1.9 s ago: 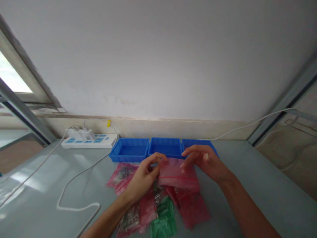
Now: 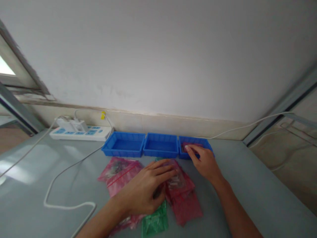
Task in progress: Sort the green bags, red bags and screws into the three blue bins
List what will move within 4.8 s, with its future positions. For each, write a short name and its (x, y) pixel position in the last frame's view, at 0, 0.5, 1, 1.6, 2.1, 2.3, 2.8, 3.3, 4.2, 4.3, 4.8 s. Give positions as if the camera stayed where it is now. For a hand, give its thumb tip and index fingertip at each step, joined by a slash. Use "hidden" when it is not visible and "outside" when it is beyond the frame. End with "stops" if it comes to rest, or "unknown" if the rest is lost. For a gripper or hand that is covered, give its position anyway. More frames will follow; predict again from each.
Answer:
red bag of screws: (179, 180) (172, 160) (166, 166) (191, 148) (189, 149) (191, 150) (191, 150) (191, 150) hidden hidden hidden
red bag of screws: (186, 204) (186, 204) (186, 204) (186, 204) (189, 197) (180, 172) (161, 152) (196, 140) (190, 145) (190, 145) hidden
red bag of screws: hidden hidden hidden hidden hidden (182, 199) (182, 199) (182, 199) (170, 158) (171, 156) (180, 146)
left hand: (160, 191)/(182, 175) (162, 162)/(166, 162) (160, 155)/(162, 148) (170, 188)/(183, 186) (178, 199)/(191, 200) (173, 173)/(177, 173) (164, 158)/(163, 150) (171, 177)/(172, 174) (162, 157)/(157, 149) (163, 158)/(158, 149) (162, 161)/(161, 150)
right hand: (186, 149)/(184, 150) (183, 155)/(177, 147) (172, 158)/(173, 143) (194, 144)/(196, 145) (191, 145)/(188, 146) (192, 146)/(187, 146) (168, 164)/(169, 154) (203, 139)/(208, 132) (180, 167)/(179, 141) (181, 161)/(183, 138) (190, 147)/(189, 140)

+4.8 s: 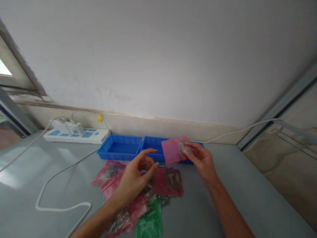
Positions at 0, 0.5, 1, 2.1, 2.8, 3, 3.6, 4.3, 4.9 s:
red bag of screws: (176, 150) (185, 149) (184, 150) (189, 150) (189, 150) (189, 150) hidden hidden hidden
red bag of screws: (168, 182) (168, 182) (168, 182) (172, 183) (161, 164) (172, 159) (184, 151) (189, 152) (189, 152)
red bag of screws: (112, 186) (112, 186) (112, 186) (112, 186) (112, 186) (112, 186) (116, 185) (120, 184) (123, 175)
left hand: (158, 164)/(157, 153) (163, 179)/(169, 176) (165, 193)/(170, 180) (164, 192)/(172, 177) (162, 168)/(162, 161) (164, 174)/(166, 171) (155, 165)/(159, 167) (123, 197)/(126, 191) (133, 164)/(135, 150)
right hand: (186, 151)/(186, 144) (185, 152)/(183, 150) (181, 153)/(183, 149) (177, 156)/(179, 158) (170, 168)/(168, 157) (178, 156)/(178, 150) (183, 152)/(182, 155) (147, 167)/(148, 170) (143, 172)/(147, 159)

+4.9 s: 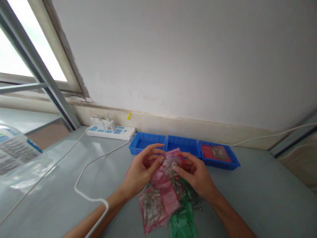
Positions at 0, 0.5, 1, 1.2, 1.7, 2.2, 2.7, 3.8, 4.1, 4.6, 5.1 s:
red bag of screws: (167, 167) (175, 157) (215, 149) (215, 149) (215, 148) (235, 142) (215, 148) (217, 150) (218, 151) hidden hidden
red bag of screws: (158, 206) (158, 206) (162, 209) (167, 205) (186, 175) (190, 173) (189, 173) (199, 145) (246, 141) (213, 151) (212, 150)
left hand: (165, 159)/(164, 147) (164, 162)/(164, 150) (174, 185)/(179, 175) (172, 177)/(179, 172) (184, 156)/(178, 150) (189, 170)/(182, 151) (190, 170)/(183, 151) (181, 161)/(179, 159) (184, 174)/(185, 174) (181, 176)/(182, 178) (171, 181)/(175, 182)
right hand: (174, 168)/(175, 157) (183, 159)/(181, 154) (216, 151)/(215, 148) (213, 150)/(213, 145) (217, 150)/(220, 145) (241, 143)/(255, 133) (204, 149)/(203, 148) (211, 144)/(216, 136) (244, 141)/(247, 139) (217, 150)/(212, 148) (209, 150)/(204, 148)

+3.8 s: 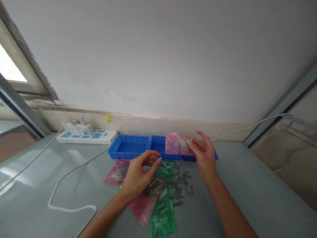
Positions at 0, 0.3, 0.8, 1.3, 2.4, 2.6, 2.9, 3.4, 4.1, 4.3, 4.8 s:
red bag of screws: (179, 143) (220, 137) (194, 148) (191, 148) (200, 149) (200, 149) hidden hidden hidden hidden hidden
red bag of screws: (147, 202) (147, 202) (147, 202) (142, 207) (171, 151) (198, 137) (194, 147) (195, 149) (196, 141) (197, 143) (193, 149)
left hand: (162, 161)/(161, 159) (165, 174)/(167, 174) (162, 177)/(164, 178) (153, 183)/(157, 183) (149, 150)/(154, 152) (156, 156)/(160, 158) (157, 158)/(161, 161) (159, 160)/(163, 164) (161, 164)/(165, 165) stops
right hand: (190, 142)/(196, 134) (218, 137)/(221, 135) (198, 147)/(193, 145) (189, 148)/(185, 147) (178, 148)/(182, 137) (199, 139)/(199, 134) (194, 147)/(192, 147) (195, 149)/(199, 142) (194, 152)/(191, 154) (196, 147)/(195, 145) (194, 151)/(190, 149)

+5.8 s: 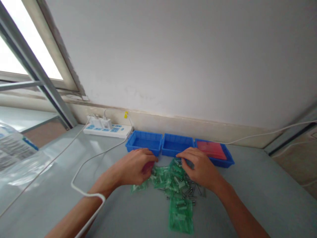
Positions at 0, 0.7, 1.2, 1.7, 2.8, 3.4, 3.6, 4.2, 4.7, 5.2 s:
red bag of screws: (146, 160) (160, 153) (183, 148) (204, 147) (211, 151) stops
green bag of screws: (159, 177) (159, 177) (159, 177) (159, 177) (167, 158) (156, 142) (138, 144) (138, 144) (138, 144) hidden
green bag of screws: hidden hidden hidden hidden hidden (153, 170) (153, 170) (155, 172) (169, 167) (142, 143)
right hand: (183, 160)/(175, 160) (176, 164)/(173, 155) (193, 147)/(197, 142) (206, 149)/(201, 142) (178, 165)/(177, 153) (181, 156)/(179, 155) (181, 157)/(179, 159) (181, 158)/(179, 161) (173, 166)/(172, 169) (181, 156)/(176, 160)

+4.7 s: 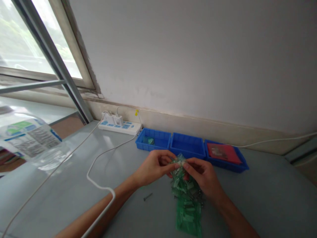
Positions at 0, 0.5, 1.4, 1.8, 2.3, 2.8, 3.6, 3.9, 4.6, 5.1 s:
green bag of screws: (178, 165) (152, 140) (152, 140) (152, 140) (152, 140) (152, 140) (152, 140) (152, 140) hidden hidden
green bag of screws: (146, 178) (146, 178) (161, 169) (179, 164) (175, 149) (163, 141) (163, 141) (163, 141) hidden hidden
green bag of screws: hidden hidden hidden hidden (183, 168) (189, 168) (193, 156) (184, 162) (155, 139) (155, 139)
green bag of screws: hidden hidden hidden hidden hidden (183, 169) (183, 169) (184, 169) (184, 169) (190, 160)
left hand: (183, 167)/(177, 166) (161, 135)/(168, 154) (163, 172)/(165, 160) (181, 170)/(175, 160) (177, 155)/(172, 169) (173, 147)/(172, 160) (176, 152)/(174, 162) (184, 173)/(176, 183) (173, 146)/(175, 167) (173, 148)/(173, 163)
right hand: (183, 165)/(181, 167) (191, 156)/(185, 159) (191, 157)/(186, 163) (182, 165)/(182, 167) (191, 157)/(186, 157) (197, 175)/(186, 159) (196, 161)/(190, 155) (188, 164)/(186, 155) (188, 177)/(184, 164) (195, 164)/(186, 156)

